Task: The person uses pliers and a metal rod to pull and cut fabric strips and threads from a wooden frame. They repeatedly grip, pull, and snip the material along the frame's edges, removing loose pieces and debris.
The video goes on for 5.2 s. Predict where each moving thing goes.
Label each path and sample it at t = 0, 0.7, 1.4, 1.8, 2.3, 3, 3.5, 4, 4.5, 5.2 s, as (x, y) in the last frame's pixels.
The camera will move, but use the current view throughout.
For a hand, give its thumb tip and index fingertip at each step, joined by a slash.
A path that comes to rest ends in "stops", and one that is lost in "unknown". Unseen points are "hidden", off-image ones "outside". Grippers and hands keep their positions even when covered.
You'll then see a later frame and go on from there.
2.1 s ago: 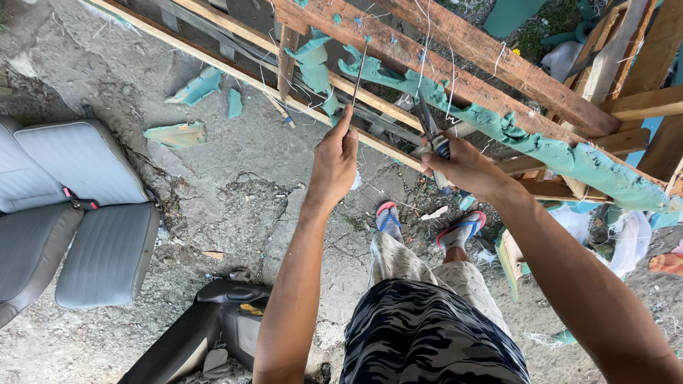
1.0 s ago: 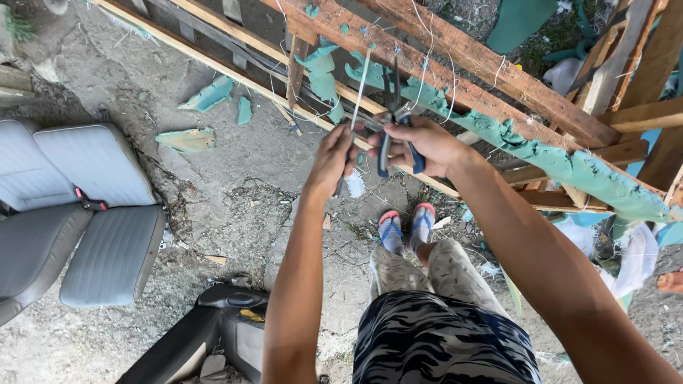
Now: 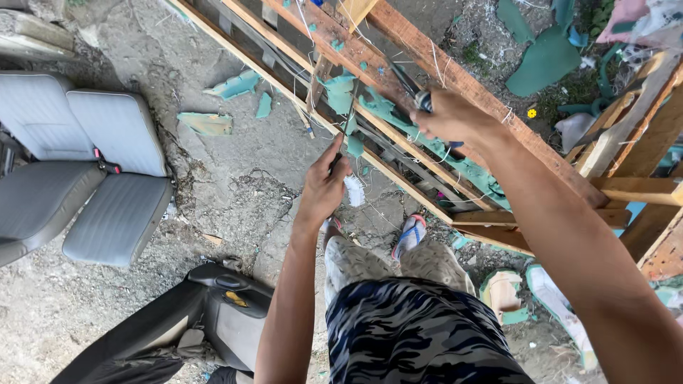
blue-handled long-nose pliers: (423, 101) (424, 125) (371, 127) (370, 127) (361, 125) (399, 98) (411, 117) (419, 130) (365, 113) (359, 94)
thin metal rod with dark handle: (346, 130) (357, 130) (313, 157) (295, 179) (315, 172) (335, 126) (340, 115) (349, 93) (284, 107) (268, 168)
left hand: (345, 160)/(339, 136) (355, 155)/(354, 131) (310, 171)/(313, 154) (297, 187)/(299, 172) (317, 182)/(321, 168) (338, 147)/(330, 121) (342, 138)/(337, 116) (356, 97)/(350, 75) (288, 130)/(281, 102) (270, 181)/(269, 159)
right hand: (416, 119)/(424, 119) (411, 133)/(409, 134) (368, 130)/(349, 131) (354, 125)/(356, 136) (354, 132)/(342, 125) (394, 115)/(406, 112) (397, 125)/(395, 127) (405, 140)/(404, 138) (359, 119)/(346, 119) (344, 91)/(347, 109)

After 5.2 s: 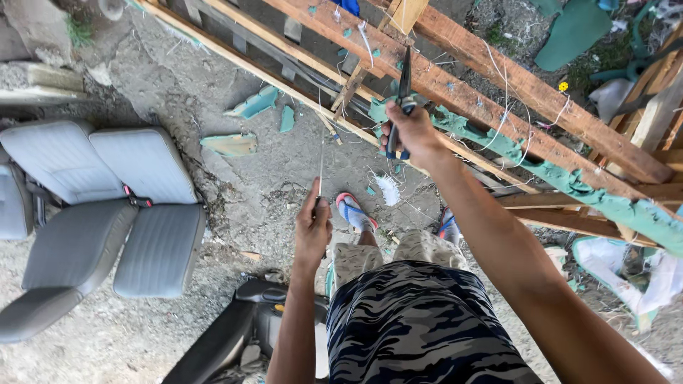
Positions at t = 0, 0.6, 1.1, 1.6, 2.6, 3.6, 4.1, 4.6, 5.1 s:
blue-handled long-nose pliers: (403, 102) (459, 145) (449, 142) (428, 146) (412, 260) (427, 154) (392, 116) (393, 121) (401, 115)
thin metal rod with dark handle: (319, 190) (388, 128) (377, 129) (388, 123) (399, 133) (353, 121) (271, 194) (278, 198) (284, 196)
left hand: (325, 203)/(318, 180) (391, 150)/(387, 124) (371, 144)/(376, 124) (383, 140)/(387, 118) (396, 133)/(402, 126) (351, 133)/(360, 143) (271, 200)/(282, 206) (277, 204)/(288, 209) (283, 201)/(295, 206)
right hand: (389, 102)/(391, 118) (445, 144)/(437, 146) (434, 139)/(425, 149) (413, 151)/(413, 140) (390, 256)/(392, 261) (413, 180)/(414, 143) (395, 143)/(374, 105) (390, 149)/(372, 112) (390, 122)/(383, 123)

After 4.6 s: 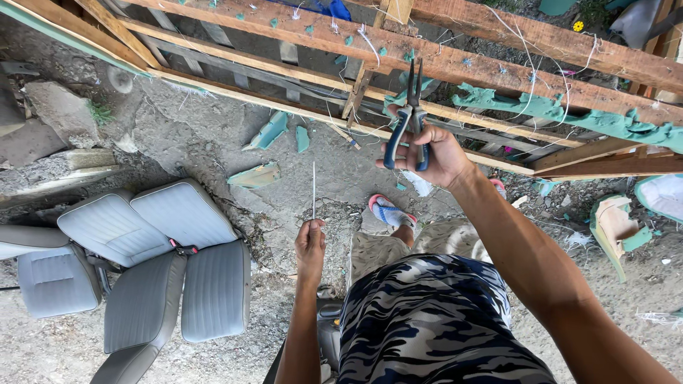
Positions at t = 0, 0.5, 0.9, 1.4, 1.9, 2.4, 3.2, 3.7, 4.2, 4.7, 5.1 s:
blue-handled long-nose pliers: (412, 113) (416, 105) (444, 69) (440, 131) (440, 152) (439, 232) (453, 180) (397, 115) (412, 81) (400, 31) (427, 91)
thin metal rod with dark handle: (314, 218) (319, 213) (360, 154) (375, 118) (390, 120) (391, 114) (363, 108) (316, 164) (316, 215) (349, 109) (356, 108)
left hand: (314, 223)/(326, 226) (320, 219)/(332, 221) (368, 174)/(355, 147) (381, 139)/(372, 112) (391, 122)/(388, 100) (389, 112)/(389, 94) (365, 106)/(370, 110) (319, 172)/(331, 185) (326, 216)/(311, 200) (361, 128)/(348, 99) (366, 122)/(354, 97)
right hand: (417, 142)/(387, 109) (407, 115)/(399, 117) (441, 86)/(459, 76) (431, 148)/(428, 141) (433, 182)/(444, 135) (427, 215)/(420, 250) (451, 202)/(435, 169) (407, 154)/(383, 110) (413, 96)/(418, 84) (430, 43)/(424, 18) (416, 115)/(421, 104)

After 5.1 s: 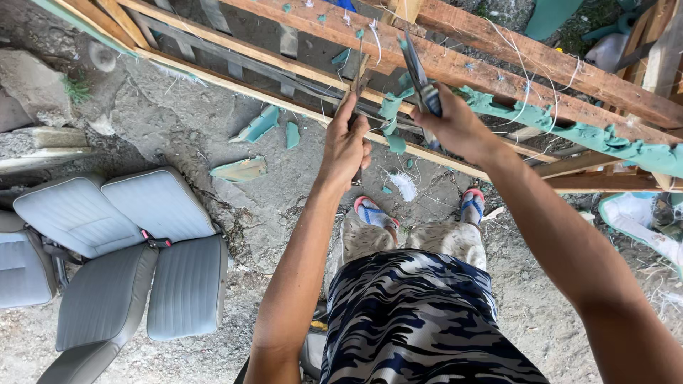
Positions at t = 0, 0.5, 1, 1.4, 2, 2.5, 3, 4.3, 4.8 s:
blue-handled long-nose pliers: (426, 94) (412, 200) (417, 208) (396, 183) (420, 143) (371, 75) (398, 56) (405, 206) (397, 166)
thin metal rod with dark handle: (355, 105) (368, 104) (369, 102) (367, 105) (334, 102) (279, 207) (320, 139) (348, 89) (333, 63)
left hand: (365, 119)/(354, 94) (371, 103)/(363, 84) (370, 98)/(366, 78) (366, 108)/(363, 89) (334, 116)/(347, 116) (283, 208)/(292, 206) (321, 153)/(316, 132) (345, 85)/(341, 67) (338, 71)/(334, 49)
right hand: (414, 116)/(419, 106) (406, 193)/(416, 167) (406, 197)/(394, 187) (397, 192)/(388, 162) (414, 172)/(404, 135) (367, 91)/(348, 79) (400, 84)/(399, 63) (378, 199)/(377, 207) (392, 187)/(407, 133)

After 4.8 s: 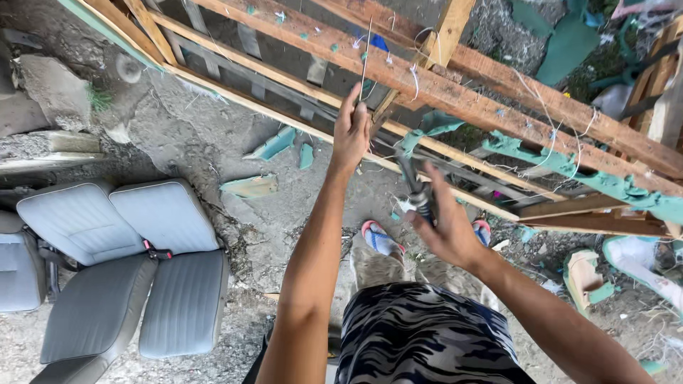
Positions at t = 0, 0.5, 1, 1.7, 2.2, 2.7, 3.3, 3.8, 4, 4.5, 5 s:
blue-handled long-nose pliers: (419, 197) (383, 125) (388, 114) (408, 104) (382, 211) (393, 242) (411, 222) (413, 192) (413, 176) (353, 110) (382, 67)
thin metal rod with dark handle: (361, 94) (317, 138) (343, 137) (343, 133) (344, 130) (362, 120) (358, 119) (341, 118) (317, 79) (289, 186) (323, 160)
left hand: (365, 102)/(362, 81) (324, 152)/(314, 132) (350, 156)/(343, 139) (349, 152)/(342, 135) (342, 136)/(343, 120) (358, 125)/(357, 112) (352, 122)/(353, 109) (344, 125)/(346, 115) (317, 90)/(334, 92) (291, 192)/(303, 191) (334, 165)/(315, 145)
right hand: (413, 217)/(432, 167) (380, 148)/(369, 120) (381, 124)/(388, 104) (395, 122)/(396, 110) (396, 232)/(378, 200) (391, 251)/(379, 245) (390, 216)/(384, 197) (406, 216)/(417, 175) (412, 196)/(398, 165) (364, 134)/(338, 107) (384, 77)/(389, 63)

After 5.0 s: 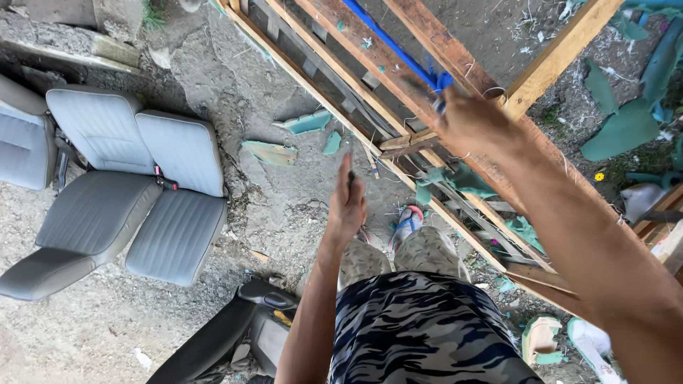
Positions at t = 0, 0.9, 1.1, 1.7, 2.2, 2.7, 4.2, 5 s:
blue-handled long-nose pliers: (439, 105) (434, 166) (431, 173) (388, 230) (392, 222) (408, 211) (409, 99) (425, 159)
thin metal rod with dark handle: (350, 171) (370, 147) (371, 147) (380, 138) (381, 139) (325, 75) (334, 133) (347, 122)
left hand: (359, 180)/(347, 153) (367, 162)/(369, 137) (368, 158)/(369, 135) (374, 139)/(381, 120) (380, 139)/(384, 116) (320, 84)/(330, 109) (330, 160)/(331, 136) (348, 136)/(349, 121)
right hand: (437, 116)/(446, 102) (424, 187)/(427, 164) (419, 191)/(424, 168) (389, 248)/(393, 226) (387, 236)/(397, 205) (396, 229)/(402, 192) (395, 110)/(402, 120) (413, 165)/(410, 158)

